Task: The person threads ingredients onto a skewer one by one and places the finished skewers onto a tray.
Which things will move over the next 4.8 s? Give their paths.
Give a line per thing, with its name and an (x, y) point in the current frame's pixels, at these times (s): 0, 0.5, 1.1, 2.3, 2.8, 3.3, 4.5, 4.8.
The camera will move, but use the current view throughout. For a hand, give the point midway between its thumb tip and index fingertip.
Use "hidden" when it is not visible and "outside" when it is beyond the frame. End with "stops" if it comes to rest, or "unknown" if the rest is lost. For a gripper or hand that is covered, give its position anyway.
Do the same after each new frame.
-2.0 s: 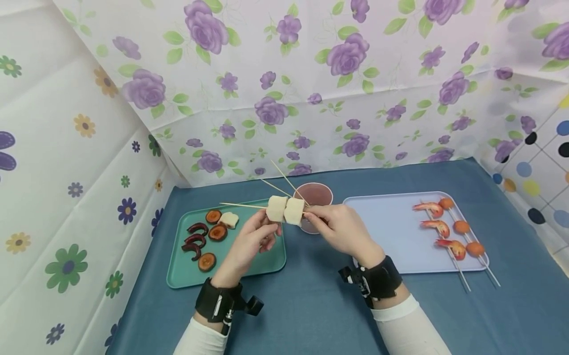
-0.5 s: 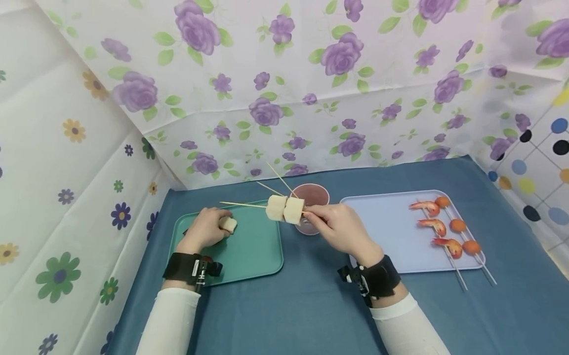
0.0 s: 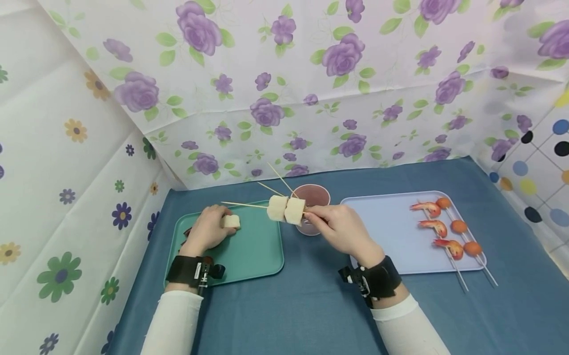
wooden skewer with two tofu cubes: (285, 209) (288, 207) (290, 205) (290, 207) (289, 205) (289, 206) (289, 204) (316, 203)
white tofu cube: (231, 222) (206, 198) (215, 197) (221, 196) (233, 196) (256, 200) (257, 200) (283, 197)
left hand: (232, 220) (210, 192) (213, 190) (221, 188) (238, 194) (260, 202) (239, 191) (226, 188)
right hand: (301, 215) (305, 216) (307, 216) (307, 215) (307, 216) (307, 216) (308, 213) (332, 210)

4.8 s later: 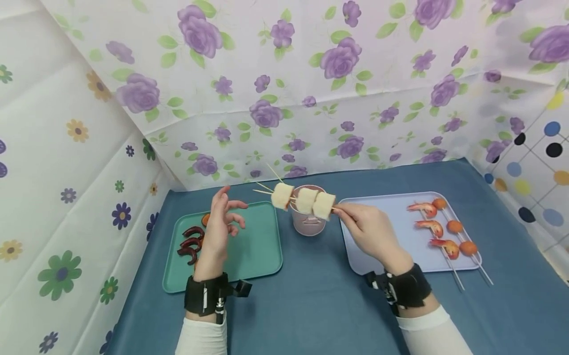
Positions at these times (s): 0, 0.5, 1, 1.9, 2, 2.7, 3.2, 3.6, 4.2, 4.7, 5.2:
wooden skewer with two tofu cubes: (315, 203) (381, 212) (419, 229) (416, 239) stops
white tofu cube: (282, 196) (351, 198) (399, 210) (404, 217) stops
thin wooden skewer: (267, 188) (267, 188) (267, 188) (267, 188) (267, 188) (267, 188) (267, 188) (267, 188) (264, 198) (272, 201) (276, 203)
left hand: (226, 188) (223, 188) (225, 188) (226, 188) (226, 188) (230, 190) (232, 190) (250, 190) (269, 184) (275, 192) (280, 196)
right hand: (330, 210) (391, 223) (425, 244) (416, 258) (415, 258) (417, 263) (428, 260) (392, 212) (318, 186) (318, 192) (318, 192)

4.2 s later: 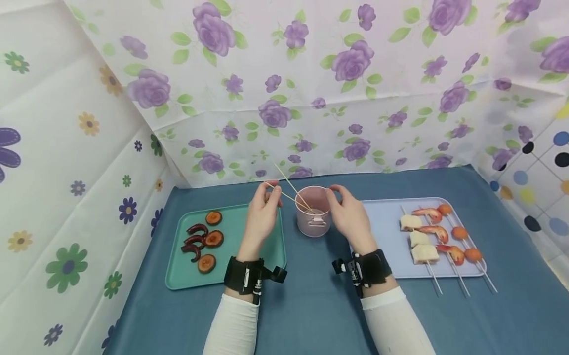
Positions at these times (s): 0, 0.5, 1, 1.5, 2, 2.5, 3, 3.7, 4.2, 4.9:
thin wooden skewer: (289, 197) (292, 202) (295, 205) (290, 201) (270, 192) (276, 199) (283, 205) (285, 205) (289, 203) (294, 199)
left hand: (276, 184) (282, 192) (286, 196) (278, 193) (244, 186) (247, 193) (264, 196) (266, 196) (263, 191) (231, 226)
right hand: (324, 187) (324, 194) (324, 194) (324, 194) (332, 181) (324, 203) (318, 221) (319, 221) (322, 219) (328, 217)

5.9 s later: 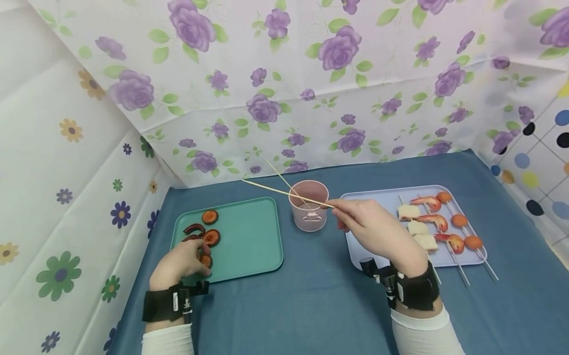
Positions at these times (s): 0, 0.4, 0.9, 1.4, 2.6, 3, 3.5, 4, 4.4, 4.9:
thin wooden skewer: (290, 194) (291, 194) (294, 193) (292, 194) (289, 210) (290, 210) (290, 211) (293, 214) (296, 215) (296, 217)
brown mushroom cap: (205, 261) (205, 263) (205, 263) (235, 217) (242, 200) (244, 204) (244, 206) (247, 211) (251, 216) (251, 218)
left hand: (210, 262) (209, 264) (211, 257) (232, 208) (242, 190) (245, 193) (244, 194) (249, 199) (255, 206) (255, 207)
right hand: (325, 212) (327, 212) (329, 211) (327, 212) (325, 215) (327, 215) (327, 216) (329, 216) (333, 214) (334, 218)

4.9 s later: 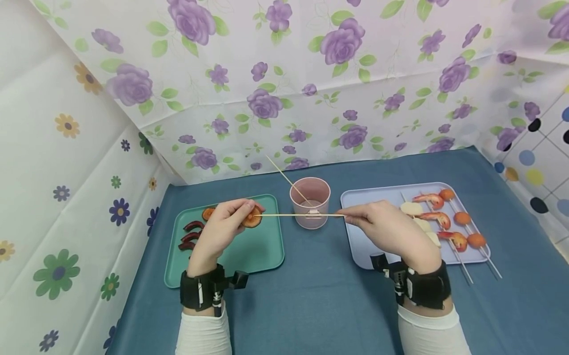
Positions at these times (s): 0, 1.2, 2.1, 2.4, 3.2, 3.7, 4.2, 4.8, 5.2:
thin wooden skewer: (298, 215) (297, 211) (268, 207) (265, 207) (255, 200) (258, 202) (256, 205) (262, 194) (263, 198)
brown mushroom cap: (252, 216) (256, 208) (295, 212) (296, 213) (289, 214) (293, 213) (294, 213) (303, 205) (303, 206)
left hand: (256, 205) (255, 195) (295, 205) (296, 205) (293, 205) (295, 205) (288, 208) (223, 202) (214, 226)
right hand: (336, 216) (334, 216) (308, 221) (307, 220) (299, 226) (301, 224) (301, 220) (311, 216) (311, 216)

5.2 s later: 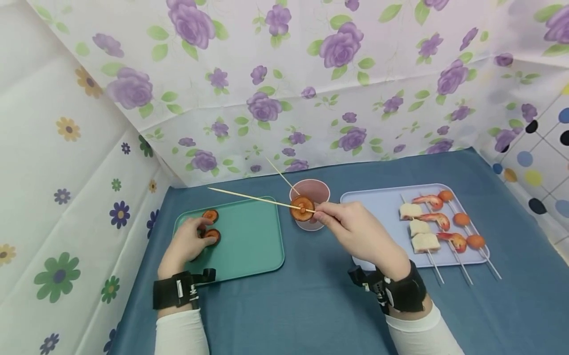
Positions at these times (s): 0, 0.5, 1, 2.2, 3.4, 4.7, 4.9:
thin wooden skewer: (263, 200) (263, 203) (263, 204) (276, 192) (281, 203) (271, 204) (271, 203)
brown mushroom cap: (302, 208) (301, 210) (302, 210) (312, 202) (317, 209) (304, 213) (303, 213)
brown mushroom cap: (212, 236) (213, 235) (215, 233) (254, 200) (229, 197) (275, 206) (279, 207)
left hand: (214, 228) (217, 233) (220, 233) (254, 190) (225, 185) (276, 199) (279, 200)
right hand: (311, 218) (309, 219) (309, 218) (320, 213) (324, 218) (312, 222) (310, 223)

